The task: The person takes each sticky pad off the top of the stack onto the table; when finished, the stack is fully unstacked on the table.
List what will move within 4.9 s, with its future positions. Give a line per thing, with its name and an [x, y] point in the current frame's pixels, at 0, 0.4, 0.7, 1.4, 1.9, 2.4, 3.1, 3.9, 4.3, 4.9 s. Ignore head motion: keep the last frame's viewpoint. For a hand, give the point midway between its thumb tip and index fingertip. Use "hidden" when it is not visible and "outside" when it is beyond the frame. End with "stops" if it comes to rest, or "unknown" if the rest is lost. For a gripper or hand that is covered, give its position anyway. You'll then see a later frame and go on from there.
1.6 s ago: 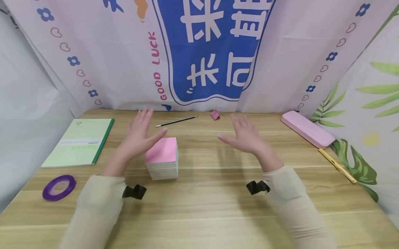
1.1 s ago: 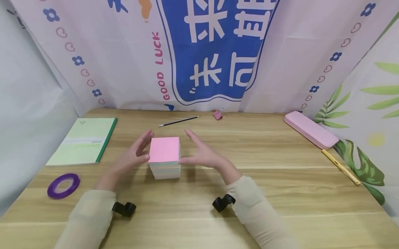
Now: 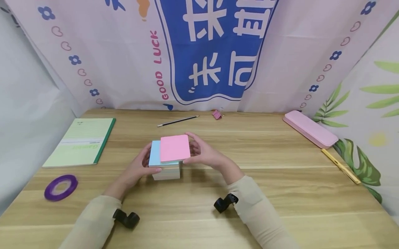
pink sticky pad: [175, 148] [189, 138] [189, 129] [173, 131] stops
blue sticky pad: [157, 154] [157, 154] [157, 154] [157, 154] [157, 154] [157, 154] [165, 153] [200, 131] stops
right hand: [179, 146] [193, 136] [193, 128] [176, 130] [178, 129] [175, 134] [172, 151] [205, 130] stops

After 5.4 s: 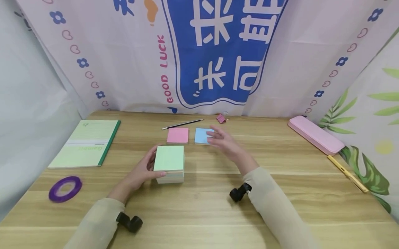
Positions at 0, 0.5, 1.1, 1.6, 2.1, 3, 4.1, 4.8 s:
green sticky pad: [169, 158] [169, 158] [176, 157] [201, 146] [229, 132] [229, 138] stops
yellow sticky pad: hidden hidden [167, 161] [167, 161] [167, 161] [167, 161] [169, 161] [186, 155]
right hand: [204, 133] [175, 155] [180, 154] [206, 145] [233, 133] [239, 132] [173, 158] [190, 152]

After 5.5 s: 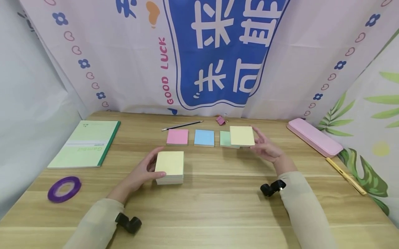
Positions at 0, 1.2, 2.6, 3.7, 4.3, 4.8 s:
yellow sticky pad: [242, 136] [255, 142] stops
yellow sticky pad: [170, 163] [170, 163] [170, 163] [191, 162] [257, 132] [286, 137]
right hand: [245, 136] [263, 136] [173, 159] [194, 159] [257, 136] [280, 140]

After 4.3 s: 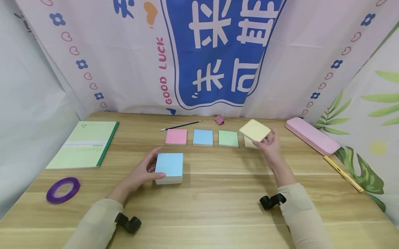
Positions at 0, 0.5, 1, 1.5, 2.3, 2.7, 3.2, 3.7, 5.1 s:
yellow sticky pad: [255, 131] [284, 136] [282, 141] stops
blue sticky pad: [169, 165] [169, 165] [169, 165] [169, 165] [169, 165] [171, 164] [196, 160] [260, 149] [307, 169]
right hand: [255, 135] [279, 139] [281, 145] [264, 136] [174, 162] [175, 162] [200, 157] [262, 150] [316, 160]

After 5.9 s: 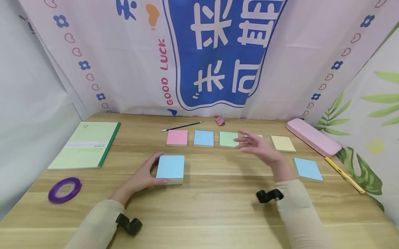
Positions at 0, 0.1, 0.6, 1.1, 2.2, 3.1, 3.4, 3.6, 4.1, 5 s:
blue sticky pad: [171, 167] [171, 167] [171, 167] [171, 167] [248, 155] [268, 165] stops
right hand: [234, 139] [219, 143] [179, 157] [174, 165] [250, 153] [273, 161] [271, 155] [251, 153] [195, 160] [179, 166]

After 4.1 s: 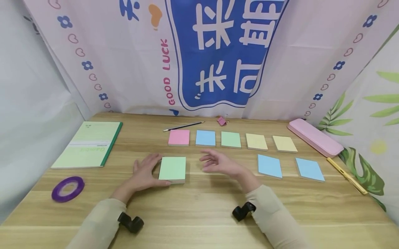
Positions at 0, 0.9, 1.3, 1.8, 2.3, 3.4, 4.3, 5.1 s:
green sticky pad: [173, 168] [179, 167] [200, 164] [230, 161] [235, 165] stops
green sticky pad: hidden [171, 170] [171, 170] [171, 170] [171, 170] [171, 170] [183, 167] [201, 166]
right hand: [197, 160] [181, 166] [202, 163] [232, 161] [238, 164] [177, 166] [185, 165] [204, 164]

